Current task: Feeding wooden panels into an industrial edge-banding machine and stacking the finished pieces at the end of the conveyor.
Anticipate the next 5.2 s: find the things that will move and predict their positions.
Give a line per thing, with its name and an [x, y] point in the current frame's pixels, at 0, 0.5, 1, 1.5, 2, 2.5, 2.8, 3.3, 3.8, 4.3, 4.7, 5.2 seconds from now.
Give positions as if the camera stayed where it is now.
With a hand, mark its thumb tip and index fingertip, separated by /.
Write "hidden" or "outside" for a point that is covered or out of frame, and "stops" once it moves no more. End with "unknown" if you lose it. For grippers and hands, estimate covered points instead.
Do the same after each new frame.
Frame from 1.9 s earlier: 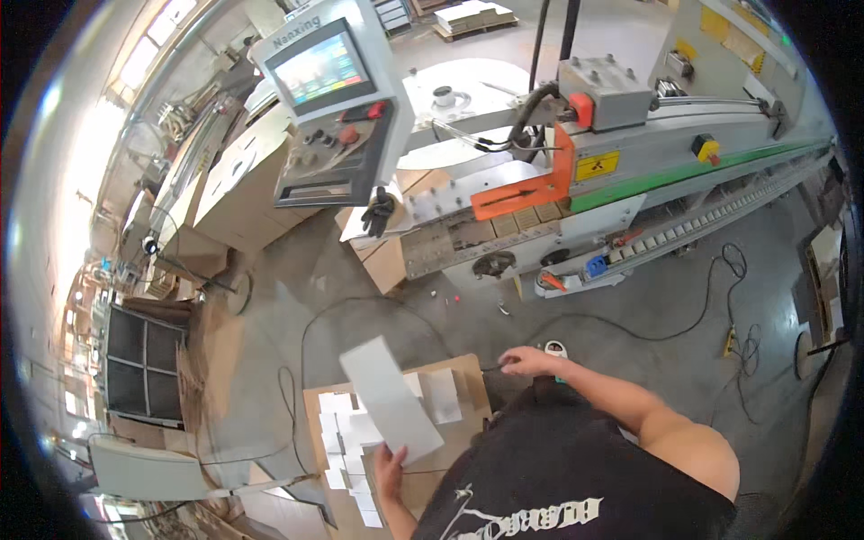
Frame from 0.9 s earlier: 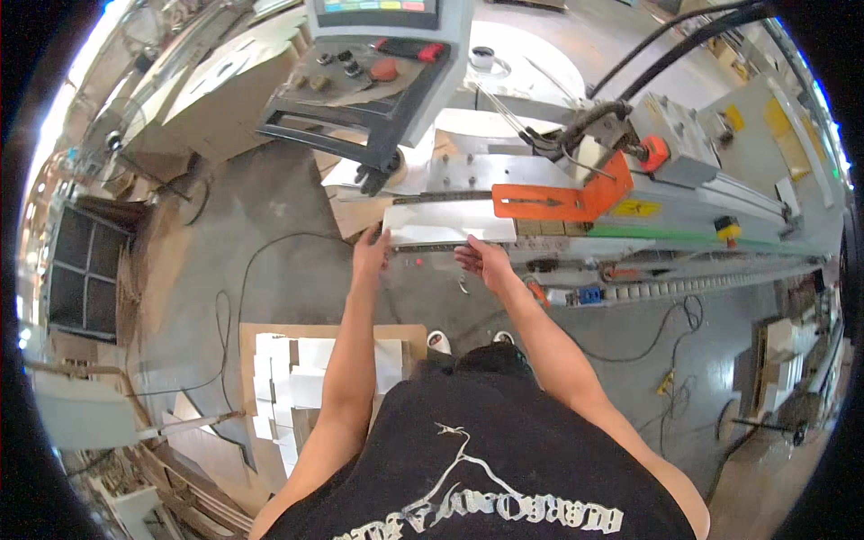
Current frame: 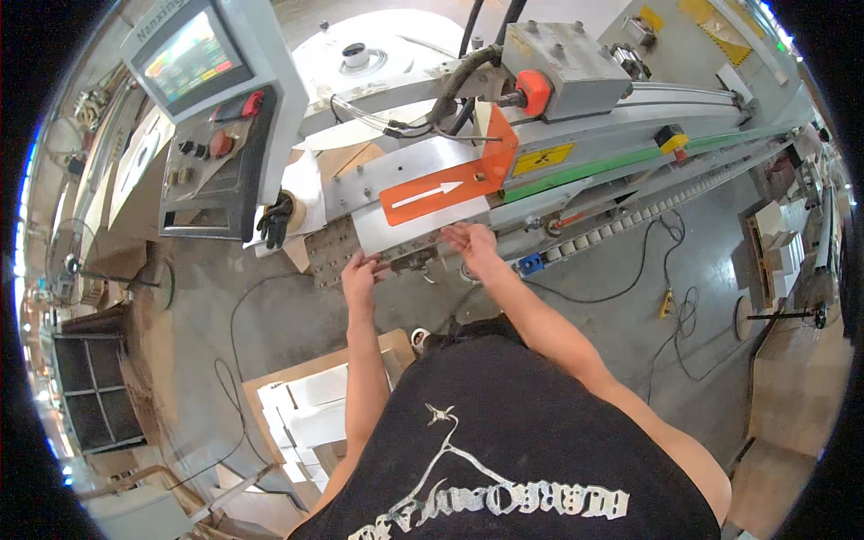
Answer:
white rectangular panel: [420, 223] [484, 199] hidden hidden hidden hidden hidden hidden hidden hidden hidden hidden
white rectangular panel: hidden [324, 424] [324, 424] [324, 421] [328, 292] [368, 243] [368, 237] [435, 214] [488, 195] hidden hidden hidden
white rectangular panel: hidden hidden hidden hidden hidden hidden hidden hidden [334, 419] [334, 419] [334, 418] [346, 274]
left hand: [370, 262]/[363, 249] [401, 270]/[399, 264] [339, 405]/[334, 438] [337, 409]/[323, 439] [332, 325]/[314, 286] [331, 282]/[308, 276] [327, 282]/[317, 276] [393, 258]/[393, 244] [362, 328]/[364, 321] [335, 403]/[328, 437] [336, 402]/[315, 424] [342, 313]/[340, 267]
right hand: [459, 229]/[454, 224] [531, 233]/[530, 223] [526, 261]/[525, 248] [524, 259]/[524, 248] [452, 270]/[451, 264] [389, 260]/[383, 257] [393, 253]/[390, 246] [463, 223]/[460, 215] [536, 268]/[538, 249] [540, 260]/[537, 241] [535, 260]/[538, 244] [454, 279]/[457, 269]

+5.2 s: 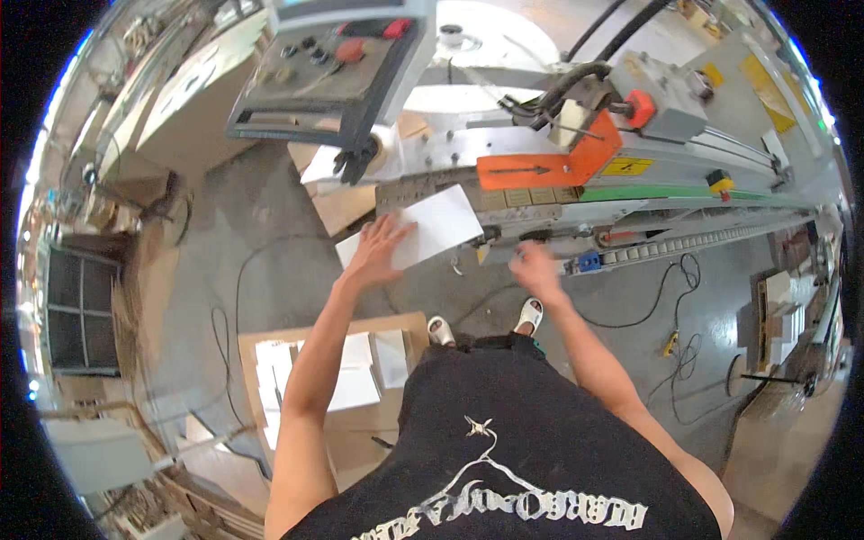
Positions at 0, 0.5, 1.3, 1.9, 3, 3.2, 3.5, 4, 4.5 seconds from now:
white rectangular panel: [410, 232] [432, 205] [490, 199] hidden hidden hidden hidden hidden hidden
white rectangular panel: hidden hidden hidden hidden [326, 371] [301, 304] [409, 234] [436, 202] [464, 201]
left hand: [400, 269]/[412, 222] [379, 235]/[357, 223] [460, 234]/[437, 214] [370, 270]/[371, 272] [342, 354]/[324, 387] [344, 326]/[305, 322] [391, 286]/[399, 230] [382, 239]/[361, 218] [416, 232]/[409, 219]
right hand: [516, 262]/[518, 253] [445, 228]/[435, 222] [528, 207]/[520, 207] [586, 268]/[595, 251] [595, 256]/[603, 242] [583, 260]/[596, 245] [576, 262]/[592, 246] [461, 225]/[453, 221] [492, 217]/[490, 212]

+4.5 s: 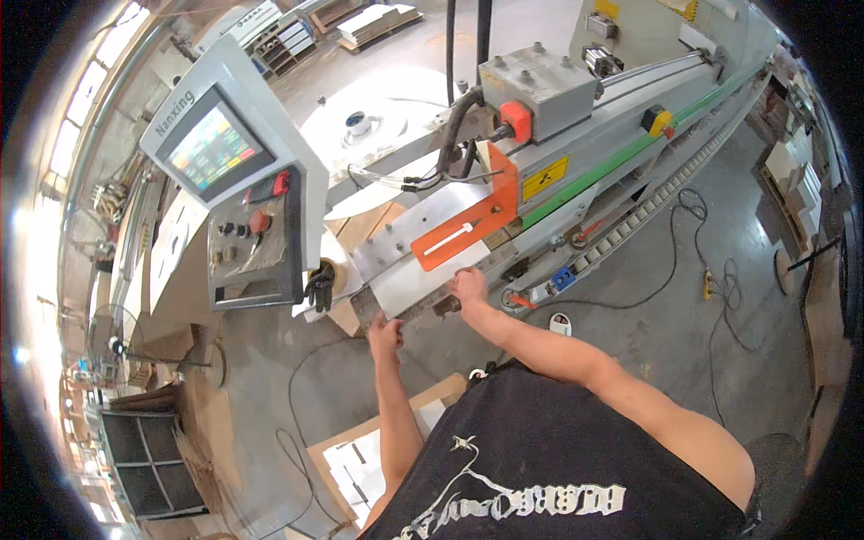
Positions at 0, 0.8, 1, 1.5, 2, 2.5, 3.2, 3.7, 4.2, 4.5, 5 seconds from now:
white rectangular panel: [431, 274] [508, 222] hidden hidden hidden hidden hidden hidden hidden hidden hidden
white rectangular panel: hidden hidden [405, 464] [405, 464] [358, 430] [405, 313] [412, 282] [476, 250] hidden hidden hidden
left hand: [398, 321]/[391, 310] [388, 349]/[390, 349] [387, 427]/[384, 445] [404, 447]/[407, 481] [384, 423]/[366, 445] [406, 350]/[396, 310] [381, 329]/[368, 325] [451, 293]/[440, 275] [441, 368]/[444, 368] [410, 443]/[411, 474] [412, 447]/[413, 481]
right hand: [459, 278]/[456, 273] [565, 271]/[567, 255] [568, 278]/[565, 258] [572, 263]/[569, 253] [558, 277]/[561, 267] [448, 346]/[446, 337] [445, 284]/[439, 287] [519, 239]/[514, 238] [570, 275]/[574, 251] [577, 267]/[574, 241] [576, 259]/[577, 239]

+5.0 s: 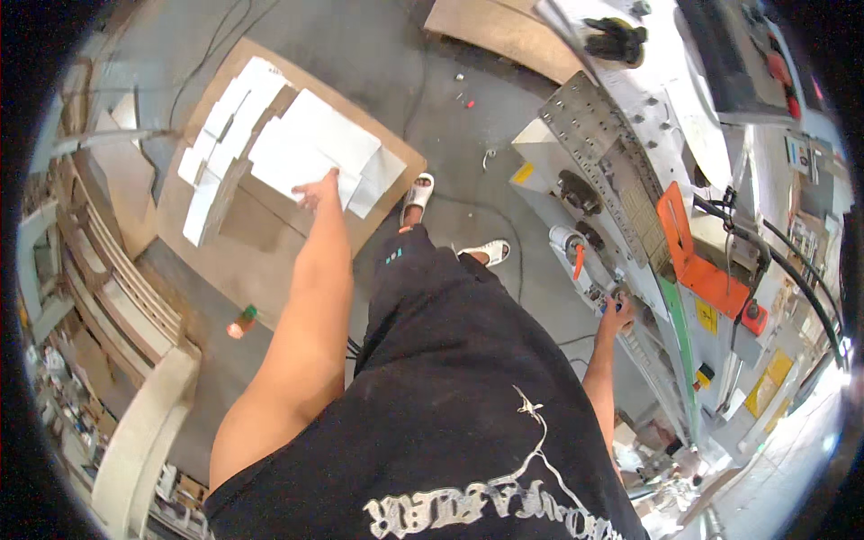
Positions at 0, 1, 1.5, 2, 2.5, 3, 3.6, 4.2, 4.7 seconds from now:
white rectangular panel: [305, 165] [596, 154] [595, 143] [624, 173] [654, 258] hidden hidden hidden hidden
left hand: [337, 170]/[290, 194] [536, 148]/[575, 136] [526, 112]/[527, 85] [581, 190]/[597, 159] [612, 232]/[623, 205] [589, 223]/[601, 193] [587, 259]/[593, 239] [620, 358]/[618, 352] [604, 401]/[603, 396]
right hand: [606, 298]/[621, 295] [571, 191]/[565, 180] [593, 179]/[590, 171] [625, 207]/[620, 198] [647, 276]/[650, 271] [612, 292]/[622, 292] [617, 308]/[625, 305] [581, 362]/[585, 353] [566, 408]/[565, 405]

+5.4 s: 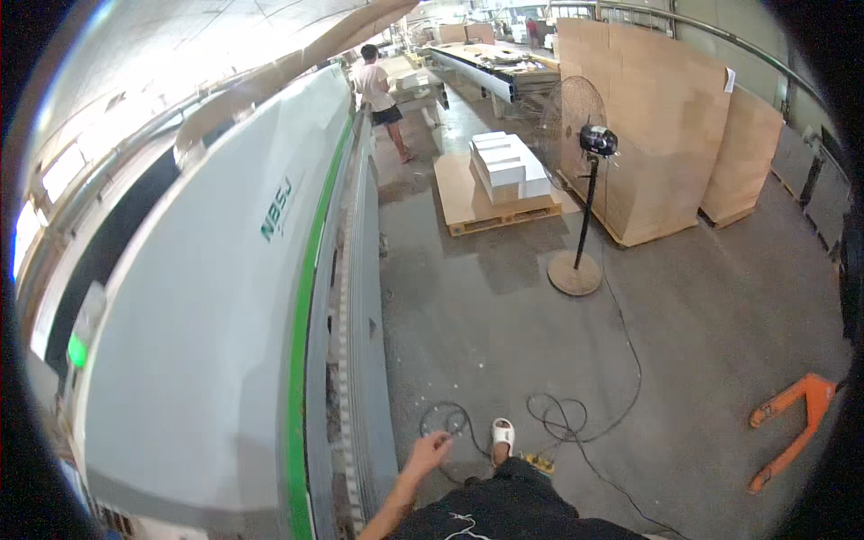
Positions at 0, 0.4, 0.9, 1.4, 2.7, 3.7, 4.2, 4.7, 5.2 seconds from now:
left hand: [450, 443]/[447, 436] [427, 350]/[426, 350] [402, 214]/[401, 217] [388, 178]/[387, 183] [399, 110]/[399, 113] [405, 92]/[405, 94] [396, 84]/[397, 87] stops
right hand: [587, 506]/[590, 505] [517, 276]/[519, 276] [506, 311]/[504, 317] [456, 203]/[458, 206] [435, 134]/[437, 137] [433, 110]/[435, 112] [418, 77]/[419, 79] stops

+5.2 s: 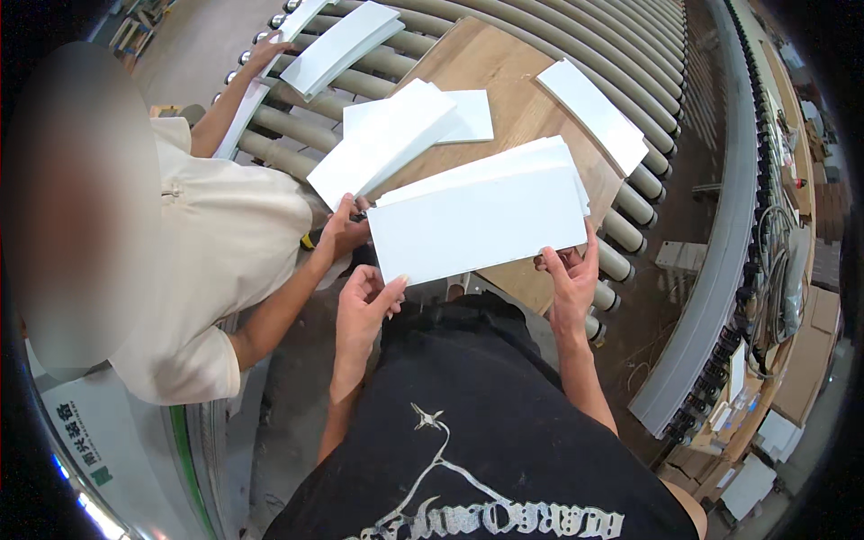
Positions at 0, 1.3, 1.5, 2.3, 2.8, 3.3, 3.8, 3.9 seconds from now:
white edge-banded panel: [478, 225] [451, 265] [430, 287] [422, 286] [481, 210] [430, 251] [468, 216] [464, 218]
left hand: [403, 280]/[393, 285] [368, 332]/[369, 316] [343, 364]/[345, 345] [335, 356]/[333, 339] [394, 262]/[389, 263] [331, 283]/[329, 268] [379, 249]/[367, 236] [380, 243]/[366, 231]
right hand: [550, 248]/[581, 221] [508, 285]/[551, 237] [489, 308]/[522, 259] [495, 296]/[512, 259] [564, 216]/[579, 195] [522, 270]/[525, 249] [560, 217]/[565, 197] [569, 199]/[580, 182]

